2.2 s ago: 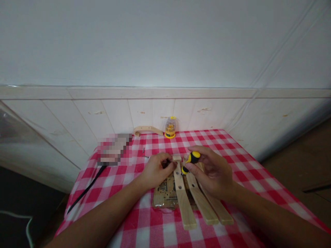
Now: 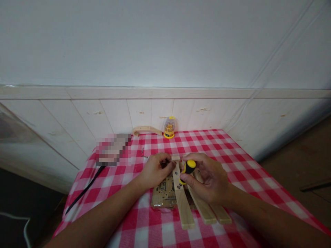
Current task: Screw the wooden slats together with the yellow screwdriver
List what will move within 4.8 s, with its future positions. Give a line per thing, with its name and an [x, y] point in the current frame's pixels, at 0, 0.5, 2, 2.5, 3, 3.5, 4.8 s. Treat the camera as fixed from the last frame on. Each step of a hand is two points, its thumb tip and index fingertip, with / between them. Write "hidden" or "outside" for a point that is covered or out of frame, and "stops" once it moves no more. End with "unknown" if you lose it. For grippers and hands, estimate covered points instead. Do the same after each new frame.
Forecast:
yellow and black screwdriver: [187, 170] [188, 158] [185, 160] [185, 160] [188, 170] [186, 177] [188, 158]
right hand: [182, 173]/[183, 159] [185, 158]/[186, 148] [186, 160]/[179, 149] [182, 161]/[181, 149] [186, 171]/[183, 157] [185, 179]/[177, 166] [184, 157]/[184, 147]

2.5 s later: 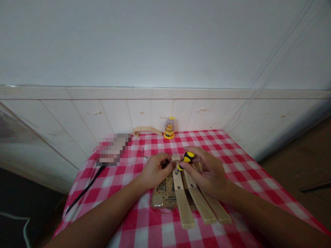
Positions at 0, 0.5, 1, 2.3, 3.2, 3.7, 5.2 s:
yellow and black screwdriver: [185, 161] [188, 171] [186, 177] [188, 158] [187, 160] [186, 160] [188, 167]
right hand: [182, 161]/[181, 149] [186, 171]/[183, 157] [185, 179]/[177, 166] [184, 157]/[184, 147] [188, 162]/[181, 144] [184, 162]/[183, 153] [184, 169]/[182, 157]

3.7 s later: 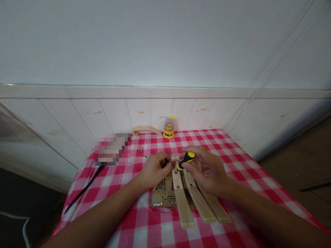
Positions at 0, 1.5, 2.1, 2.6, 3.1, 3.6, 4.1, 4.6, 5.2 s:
yellow and black screwdriver: [186, 160] [188, 167] [187, 169] [186, 170] [186, 171] [187, 170] [188, 159] [186, 159] [184, 158]
right hand: [184, 161]/[182, 152] [183, 169]/[182, 157] [184, 172]/[177, 157] [184, 173]/[176, 159] [180, 174]/[179, 162] [179, 173]/[180, 161] [183, 158]/[184, 147] [183, 160]/[180, 146] [182, 160]/[182, 151]

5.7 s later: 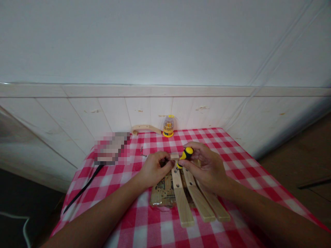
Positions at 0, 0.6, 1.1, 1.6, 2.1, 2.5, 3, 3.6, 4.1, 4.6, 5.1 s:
yellow and black screwdriver: [184, 157] [188, 160] [185, 168] [185, 170] [187, 169] [187, 162] [186, 156] stops
right hand: [180, 159]/[182, 150] [182, 161]/[187, 151] [181, 170]/[181, 158] [179, 173]/[179, 161] [179, 171]/[184, 162] [181, 162]/[188, 154] [181, 157]/[184, 148] [184, 158]/[181, 146] [180, 159]/[182, 150] [180, 160]/[183, 153] [187, 161]/[182, 144]

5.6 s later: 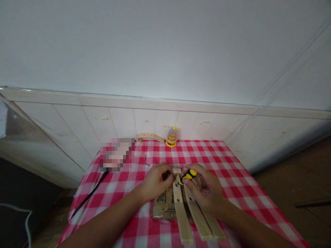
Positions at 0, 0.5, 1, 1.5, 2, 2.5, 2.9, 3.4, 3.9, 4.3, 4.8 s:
yellow and black screwdriver: [187, 177] [190, 177] [186, 185] [185, 189] [187, 187] [188, 186] [188, 173] [185, 174] stops
right hand: [186, 177]/[185, 168] [189, 177]/[188, 166] [186, 185]/[184, 173] [184, 190]/[179, 181] [182, 188]/[186, 179] [182, 186]/[188, 179] [184, 173]/[190, 167] [186, 175]/[180, 161] [184, 175]/[180, 167] [183, 176]/[180, 167] [181, 175]/[182, 168]

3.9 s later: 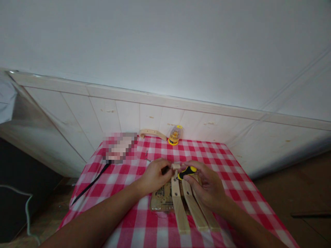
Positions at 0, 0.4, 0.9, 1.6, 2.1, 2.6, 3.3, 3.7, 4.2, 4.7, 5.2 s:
yellow and black screwdriver: [186, 172] [186, 172] [186, 172] [188, 171] [190, 181] [188, 182] [188, 183] [189, 182] [192, 176] [189, 172] [189, 173]
right hand: [186, 174]/[183, 165] [185, 174]/[182, 165] [183, 173]/[184, 167] [183, 172]/[187, 166] [184, 181]/[188, 174] [184, 185]/[180, 176] [179, 186]/[185, 179] [178, 186]/[186, 179] [184, 177]/[190, 171] [183, 172]/[186, 165] [186, 175]/[181, 164]

